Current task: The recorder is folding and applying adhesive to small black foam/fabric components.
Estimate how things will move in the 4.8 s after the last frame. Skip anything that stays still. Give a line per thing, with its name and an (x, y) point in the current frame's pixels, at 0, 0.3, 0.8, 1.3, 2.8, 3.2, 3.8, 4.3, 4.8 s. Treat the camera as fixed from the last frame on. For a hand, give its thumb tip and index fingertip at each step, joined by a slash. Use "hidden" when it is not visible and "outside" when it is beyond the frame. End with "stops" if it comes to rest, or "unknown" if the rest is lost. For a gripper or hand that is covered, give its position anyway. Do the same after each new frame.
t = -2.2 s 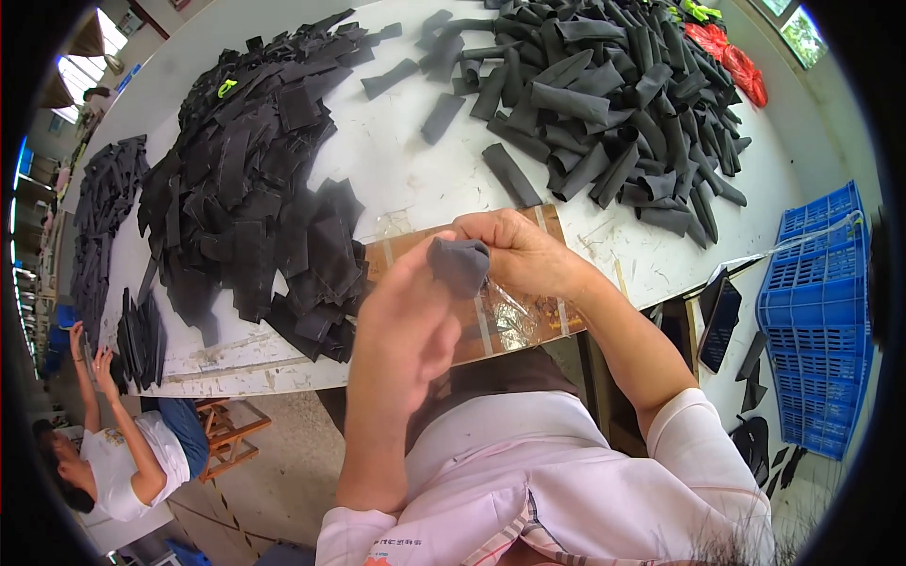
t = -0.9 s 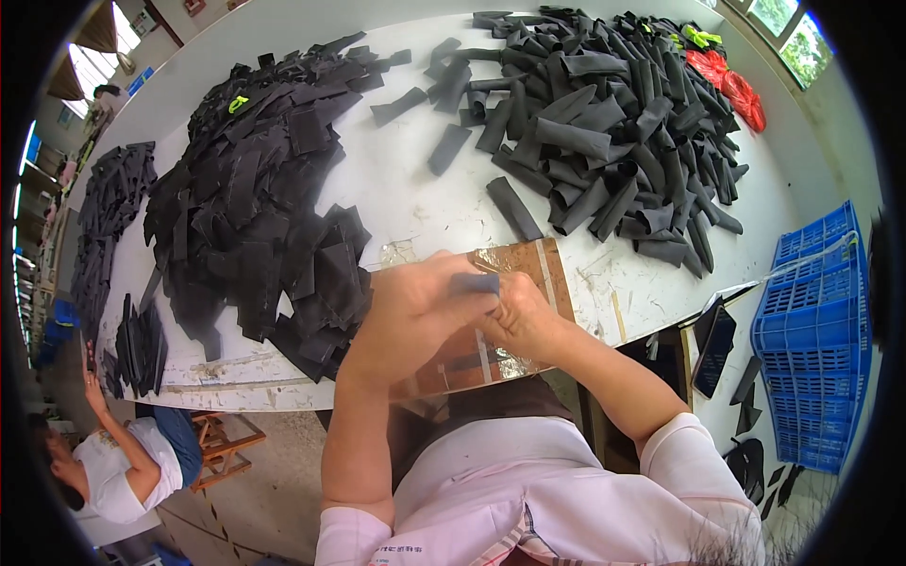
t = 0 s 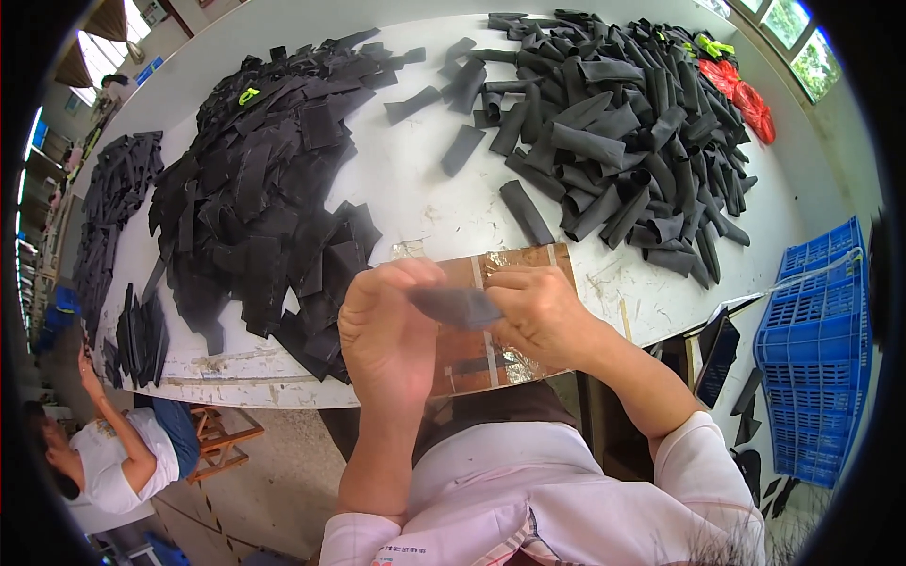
black fabric sleeve: (454, 306) (514, 234) hidden hidden hidden hidden hidden hidden hidden
black fabric sleeve: hidden hidden hidden (411, 338) (405, 352) (408, 361) (441, 459) (473, 381) (471, 296)
left hand: (392, 294)/(410, 286) (381, 267)/(388, 258) (299, 242)/(291, 241) (366, 348)/(369, 331) (403, 381)/(398, 373) (408, 395)/(398, 365) (433, 466)/(442, 408) (459, 373)/(450, 351) (434, 283)/(456, 257)
right hand: (476, 325)/(496, 313) (515, 272)/(516, 280) (502, 347)/(503, 360) (396, 347)/(393, 353) (429, 388)/(429, 375) (428, 394)/(432, 389) (456, 413)/(457, 424) (476, 371)/(496, 357) (482, 270)/(487, 303)

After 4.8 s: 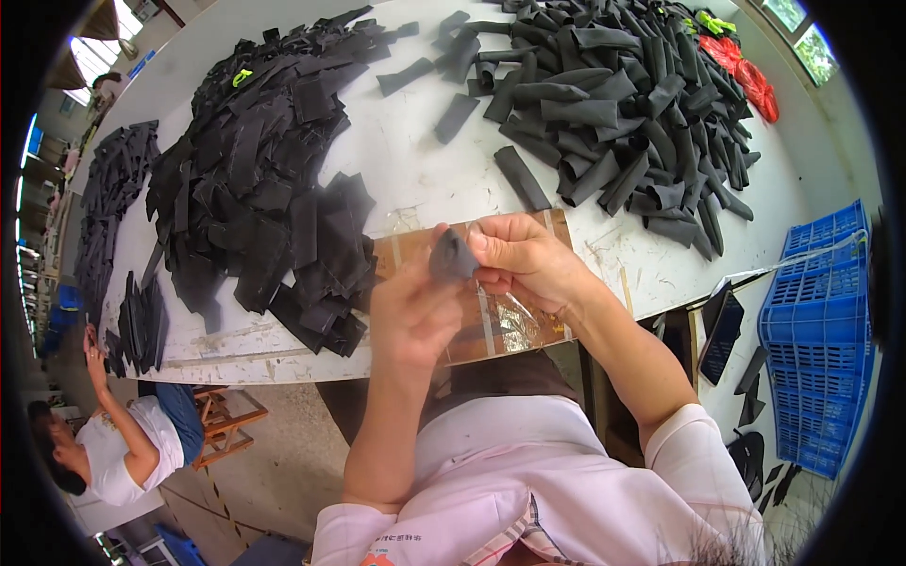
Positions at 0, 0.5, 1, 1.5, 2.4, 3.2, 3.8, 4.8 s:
black fabric sleeve: (453, 258) (442, 260) (431, 259) (465, 241) hidden hidden hidden hidden
black fabric sleeve: hidden hidden hidden hidden hidden (386, 326) (436, 336) (415, 346)
left hand: (415, 247)/(436, 220) (429, 259)/(425, 228) (400, 279)/(400, 255) (485, 250)/(476, 233) (298, 237)/(276, 237) (356, 336)/(356, 319) (378, 340)/(374, 331) (403, 348)/(403, 348)
right hand: (462, 229)/(469, 264) (460, 245)/(458, 270) (459, 293)/(481, 268) (464, 283)/(471, 274) (565, 105)/(524, 155) (399, 337)/(401, 327) (428, 337)/(434, 330) (438, 370)/(437, 342)

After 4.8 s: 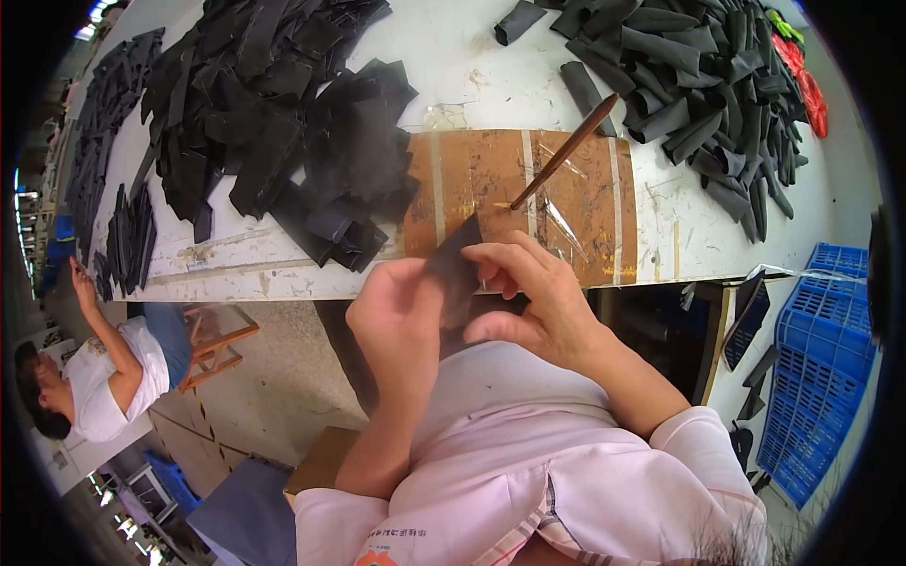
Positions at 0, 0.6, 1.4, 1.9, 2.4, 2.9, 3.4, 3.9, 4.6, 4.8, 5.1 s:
black fabric sleeve: (454, 269) (457, 240) (502, 335) (575, 221) (530, 134) (551, 157) (532, 168) (511, 157) (550, 166) (499, 159) (531, 150)
left hand: (438, 271)/(437, 270) (444, 294)/(431, 267) (492, 365)/(505, 291) (550, 192)/(512, 143) (482, 120)/(499, 89) (489, 153)/(508, 129) (517, 149)/(504, 116) (508, 177)/(508, 147) (558, 138)/(565, 92) (424, 123)/(465, 112) (480, 146)/(496, 135)
right hand: (479, 303)/(483, 268) (475, 287)/(476, 272) (514, 306)/(510, 314) (614, 190)/(616, 202) (564, 107)/(559, 155) (555, 110)/(551, 154) (544, 139)/(538, 171) (527, 197)/(547, 183) (536, 196)/(546, 177) (518, 208)/(547, 197) (545, 188)/(581, 198)

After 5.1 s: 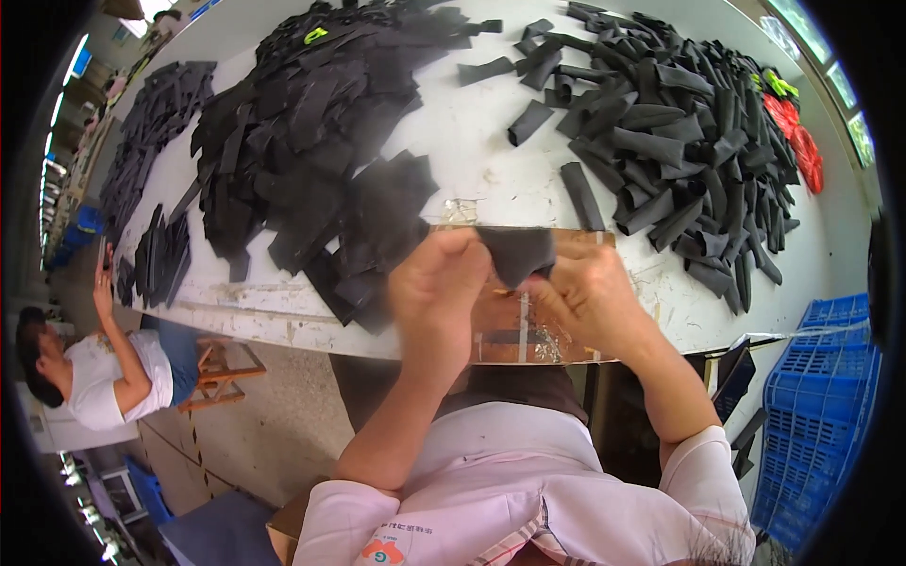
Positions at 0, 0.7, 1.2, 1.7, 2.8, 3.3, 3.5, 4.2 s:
black fabric sleeve: hidden hidden (437, 331) (451, 335) (453, 333) (466, 327) (462, 317) (339, 304)
left hand: (476, 252)/(488, 242) (305, 241)/(298, 242) (420, 347)/(396, 310) (397, 339)/(399, 324) (419, 359)/(422, 351) (431, 341)/(435, 340) (413, 333)/(415, 330) (333, 309)/(328, 302)
right hand: (525, 283)/(556, 289) (519, 332)/(519, 345) (431, 335)/(421, 334) (447, 333)/(442, 346) (450, 333)/(436, 352) (454, 335)/(446, 345) (483, 326)/(473, 343) (603, 312)/(605, 318)

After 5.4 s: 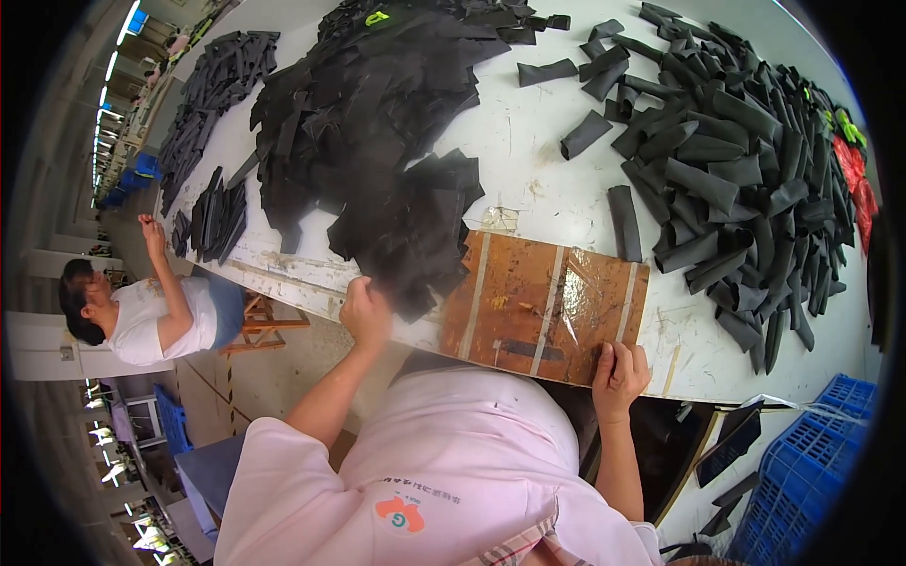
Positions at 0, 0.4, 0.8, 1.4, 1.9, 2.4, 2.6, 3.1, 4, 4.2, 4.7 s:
black fabric sleeve: (379, 287) (377, 286) (370, 290) (462, 349) (464, 323) (460, 335) (470, 336) (439, 424) (502, 399) (455, 467) (545, 276)
left hand: (371, 291)/(367, 281) (372, 292)/(368, 281) (368, 291)/(364, 280) (437, 372)/(434, 365) (439, 364)/(435, 354) (448, 365)/(449, 339) (443, 351)/(445, 342) (419, 434)/(471, 381) (488, 400)/(499, 373) (451, 419)/(505, 379) (520, 246)/(534, 228)
right hand: (610, 345)/(612, 349) (613, 345)/(615, 348) (614, 343)/(615, 347) (445, 405)/(462, 378) (463, 374)/(456, 357) (465, 365)/(466, 363) (466, 365)/(470, 374) (458, 414)/(462, 415) (513, 392)/(521, 389) (491, 438)/(508, 425) (575, 267)/(562, 286)

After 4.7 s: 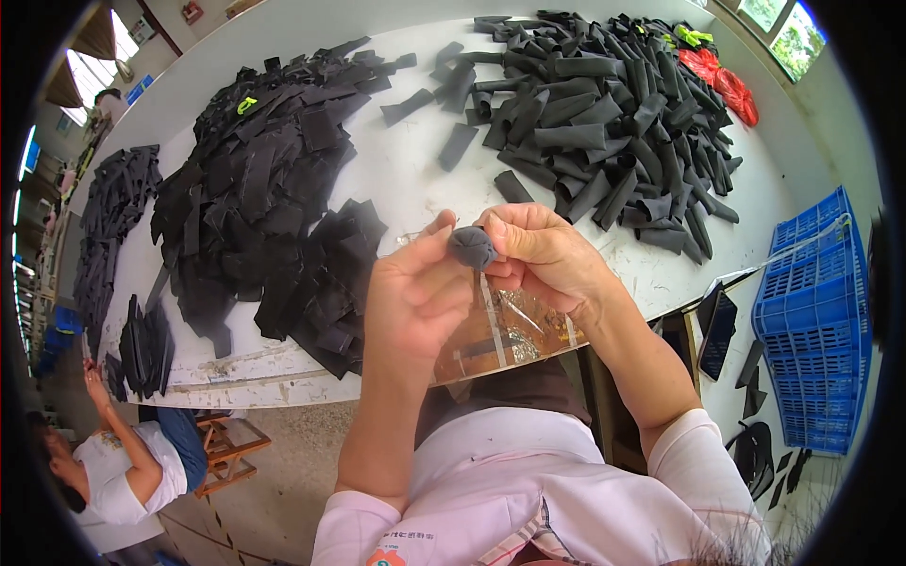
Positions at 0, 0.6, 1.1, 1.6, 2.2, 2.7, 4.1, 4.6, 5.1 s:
black fabric sleeve: (471, 248) (477, 254) (489, 269) (482, 271) (468, 273) (488, 272) (452, 278) (487, 272) (453, 280)
left hand: (439, 235)/(445, 213) (441, 255)/(446, 229) (450, 268)/(449, 242) (461, 292)/(463, 253) (433, 267)/(439, 248) (461, 272)/(463, 243) (446, 285)/(452, 274) (502, 272)/(494, 249) (411, 270)/(425, 259)
right hand: (493, 222)/(489, 248) (494, 220)/(491, 251) (493, 247)/(487, 273) (495, 234)/(485, 261) (471, 249)/(476, 279) (484, 245)/(484, 273) (477, 301)/(487, 282) (479, 302)/(484, 290) (471, 309)/(494, 299)

